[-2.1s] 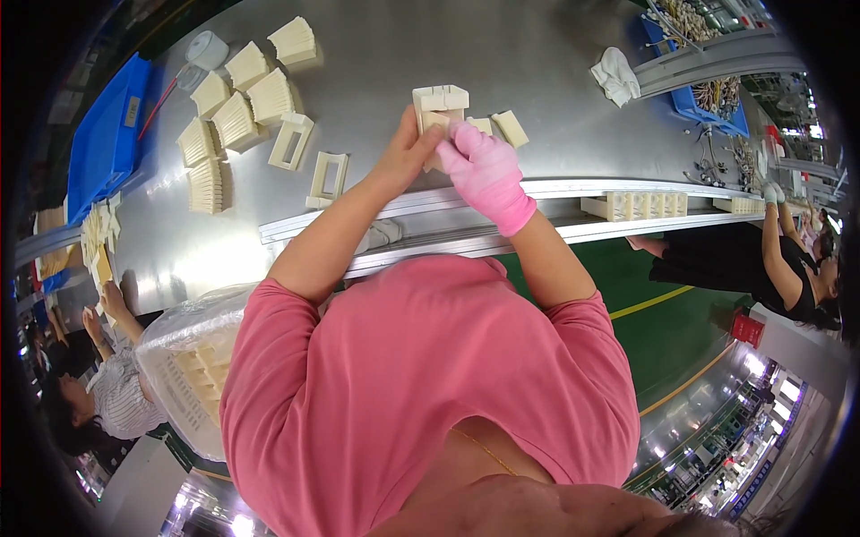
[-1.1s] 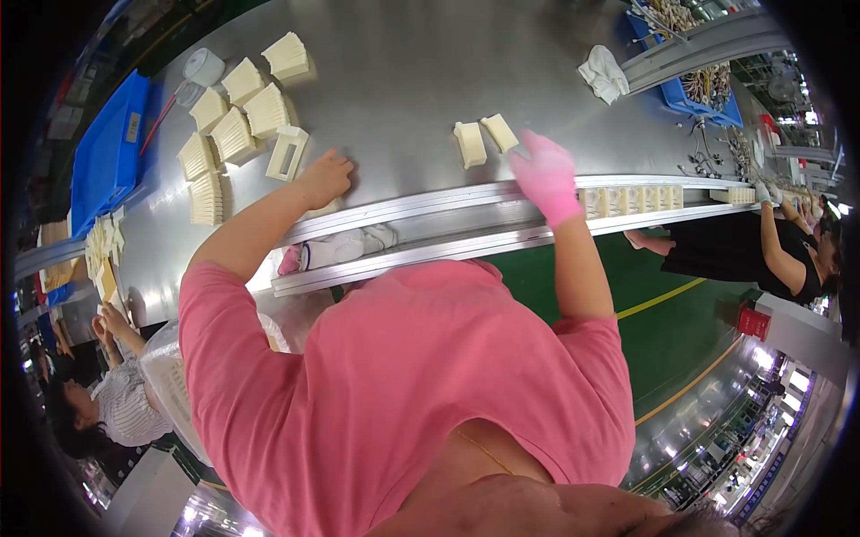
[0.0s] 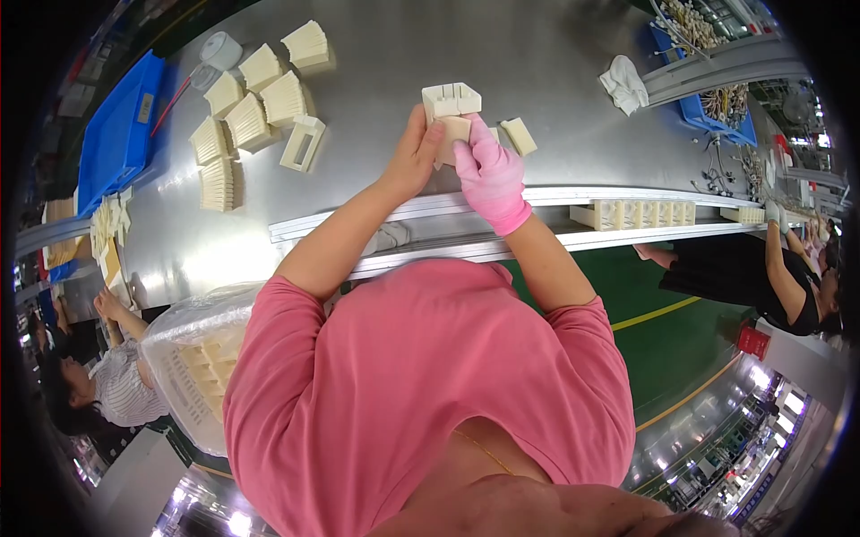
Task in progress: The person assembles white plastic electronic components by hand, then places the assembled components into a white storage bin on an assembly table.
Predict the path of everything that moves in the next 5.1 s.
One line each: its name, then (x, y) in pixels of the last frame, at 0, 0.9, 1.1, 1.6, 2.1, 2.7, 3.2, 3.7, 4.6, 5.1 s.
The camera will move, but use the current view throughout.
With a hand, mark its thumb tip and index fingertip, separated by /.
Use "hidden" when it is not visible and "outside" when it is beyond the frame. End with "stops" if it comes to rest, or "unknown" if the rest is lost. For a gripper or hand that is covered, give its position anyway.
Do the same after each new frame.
cream plastic housing: (450, 118) (481, 208) (548, 216) (590, 214) (590, 214) (590, 214) (590, 214) (590, 214) hidden hidden
cream plastic housing: (304, 142) (304, 142) (314, 143) (336, 146) (437, 131) (447, 133) (453, 148) (506, 213) hidden hidden
cream ribbed plastic insert: hidden (487, 143) (487, 143) (485, 133) (459, 147) (451, 148) (447, 146) hidden hidden hidden
left hand: (439, 120)/(446, 110) (449, 158)/(446, 166) (323, 130)/(319, 127) (324, 135)/(317, 134) (433, 119)/(436, 123) (438, 131)/(445, 124) (456, 144)/(454, 133) (476, 190)/(483, 182) (448, 449)/(666, 402) (313, 521)/(491, 493)
right hand: (458, 144)/(466, 112) (489, 194)/(484, 138) (547, 203)/(565, 178) (481, 139)/(491, 134) (469, 144)/(469, 147) (457, 153)/(461, 138) (457, 170)/(457, 161) (490, 198)/(493, 144) (641, 192)/(644, 192) (502, 112)/(501, 90)

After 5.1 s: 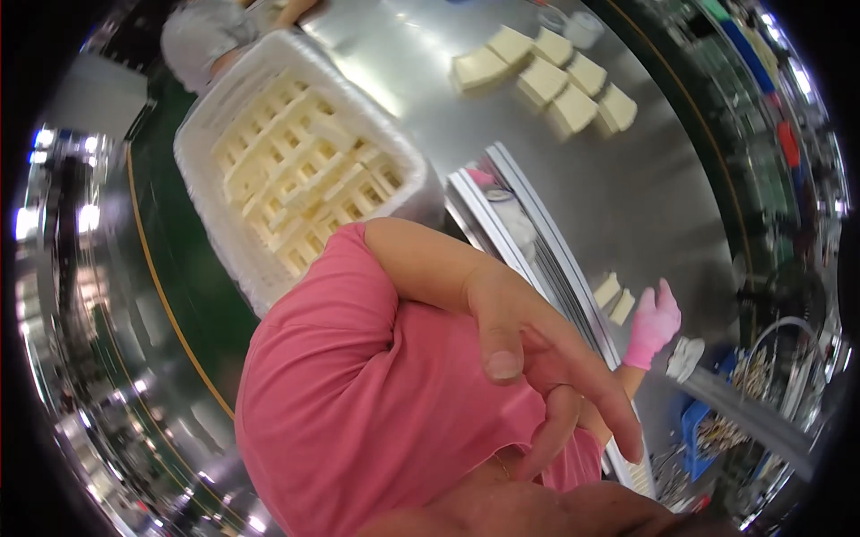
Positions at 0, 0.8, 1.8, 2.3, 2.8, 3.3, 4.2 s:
bunch of cream plastic housings: hidden (289, 208) (311, 209) (315, 213) (312, 213) (299, 202) (309, 131)
bunch of cream plastic housings: hidden (336, 151) (351, 146) (329, 138) (368, 156) (353, 148) (393, 111)
left hand: (485, 370)/(630, 451) (263, 182)/(265, 173) (324, 205)/(310, 176) (321, 191)/(315, 192) (316, 193)/(313, 196) (291, 178)/(300, 187) (337, 120)/(330, 97)
right hand: (648, 291)/(660, 282) (357, 149)/(336, 120) (351, 173)/(341, 171) (348, 134)/(337, 128) (375, 140)/(370, 140) (359, 132)/(353, 135) (408, 102)/(413, 106)

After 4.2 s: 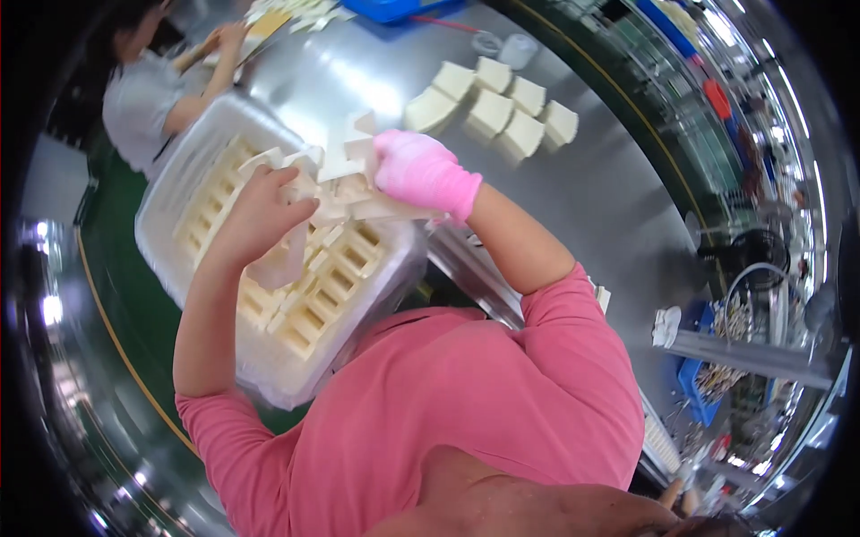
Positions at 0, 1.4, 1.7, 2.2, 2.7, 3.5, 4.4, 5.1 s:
bunch of cream plastic housings: (282, 215) hidden hidden hidden hidden hidden hidden (521, 226)
bunch of cream plastic housings: (365, 181) hidden hidden hidden hidden hidden hidden (588, 264)
row of cream plastic housings: (206, 204) (206, 204) (206, 204) (222, 192) (222, 196) (225, 194) (179, 181) (520, 138)
left hand: (315, 202)/(297, 175) (250, 175)/(242, 172) (200, 215)/(191, 223) (220, 202)/(218, 214) (217, 200)/(215, 220) (216, 200)/(214, 221) (165, 193)/(151, 203) (488, 109)/(447, 85)
right hand: (380, 171)/(384, 172) (415, 169)/(401, 156) (257, 163)/(254, 155) (253, 164)/(263, 157) (244, 166)/(256, 166) (243, 171)/(258, 166) (210, 157)/(230, 122) (551, 158)/(564, 156)

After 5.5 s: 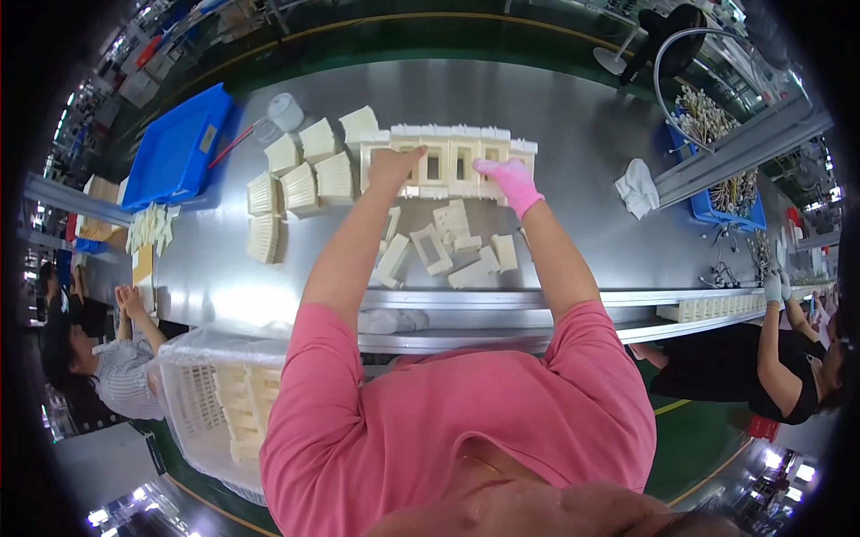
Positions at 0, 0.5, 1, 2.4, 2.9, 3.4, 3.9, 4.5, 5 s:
row of cream plastic housings: (447, 164) (458, 189) (452, 186) stops
cream plastic housing: (521, 169) (522, 191) (535, 186) (504, 238) (529, 233) (531, 237) (560, 297) (609, 323) (625, 317)
cream plastic housing: hidden hidden hidden hidden hidden hidden (458, 234) (456, 225) (456, 210)
cream ribbed plastic insert: hidden hidden hidden (543, 237) (512, 230) (508, 227) hidden hidden hidden
left hand: (427, 150)/(400, 164) (427, 172)/(431, 180) (416, 173)/(419, 176) (488, 213)/(490, 220) (494, 217)/(498, 209) (502, 218)/(503, 207) (540, 268)/(538, 256) (455, 241)/(437, 212) (411, 189)/(434, 174)
right hand: (478, 167)/(480, 165) (497, 185)/(494, 187) (525, 191)/(523, 190) (548, 236)/(542, 241) (514, 238)/(523, 207) (514, 243)/(519, 208) (553, 278)/(551, 221) (622, 307)/(634, 307) (622, 290)/(634, 281)

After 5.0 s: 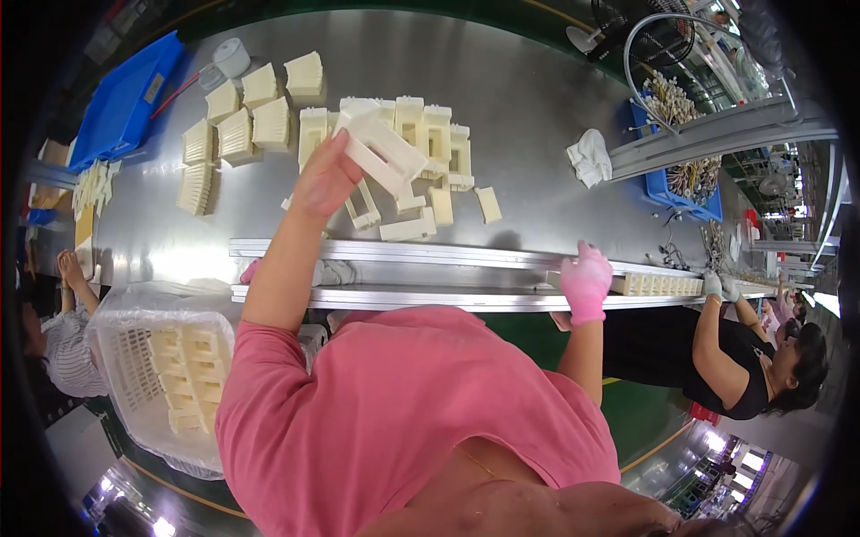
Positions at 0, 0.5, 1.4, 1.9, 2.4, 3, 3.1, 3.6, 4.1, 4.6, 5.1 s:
cream plastic housing: (567, 279) (615, 283) stops
cream plastic housing: (383, 150) (412, 183) (436, 173) (438, 180) (490, 264) (585, 281) stops
cream plastic housing: (313, 134) (313, 134) (313, 134) (313, 134) (313, 134) (325, 128) (322, 125) (303, 111) (421, 168) (460, 186) (462, 178)
cream ribbed plastic insert: (488, 204) (485, 195) (437, 184) (429, 182) hidden hidden hidden hidden hidden hidden hidden
cream ribbed plastic insert: (441, 204) (441, 204) hidden hidden hidden (440, 195) (433, 192) (444, 193) (457, 196) (473, 198) (453, 195)
left hand: (340, 130)/(368, 116) (411, 154)/(427, 165) (425, 172)/(427, 160) (434, 178)/(436, 166) (444, 206)/(442, 205) (321, 124)/(306, 114) (318, 126)/(305, 119) (302, 100)/(299, 89) (418, 148)/(427, 154) (454, 176)/(455, 178) (447, 175)/(452, 166)
right hand: (565, 256)/(579, 248) (491, 206)/(493, 198) (443, 193)/(450, 164) (440, 205)/(439, 176) (508, 259)/(510, 220) (440, 204)/(447, 204) (436, 209)/(440, 203) (452, 219)/(450, 211) (485, 195)/(486, 190) (485, 187)/(484, 193) (465, 194)/(471, 178)

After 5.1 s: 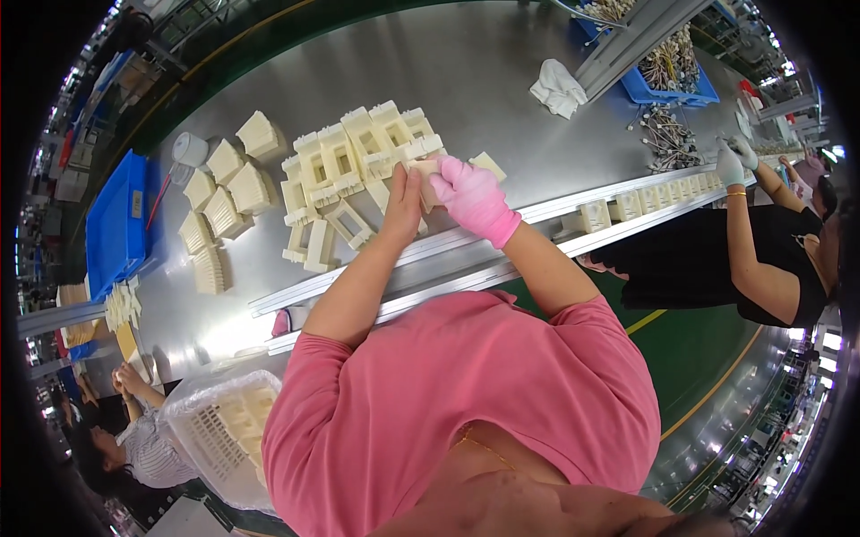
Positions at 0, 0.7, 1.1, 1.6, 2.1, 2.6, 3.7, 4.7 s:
cream plastic housing: (425, 166) (425, 175) (457, 204) (580, 220) (588, 214) (588, 214) (588, 214) hidden
cream plastic housing: hidden hidden hidden hidden (377, 135) (379, 106) (447, 152) (488, 217)
cream ribbed plastic insert: (488, 168) (488, 168) (488, 168) (488, 168) (471, 164) hidden (456, 168) hidden
left hand: (412, 169)/(417, 158) (425, 175)/(426, 160) (445, 203)/(451, 204) (458, 210)/(465, 207) (400, 148)/(393, 122) (370, 109)/(371, 97) (436, 157)/(434, 143) (496, 210)/(502, 211)
right hand: (435, 179)/(434, 163) (435, 194)/(430, 182) (464, 202)/(457, 143) (574, 214)/(579, 200) (478, 169)/(485, 162) (469, 173)/(469, 162) (462, 171)/(461, 150) (505, 218)/(489, 149)

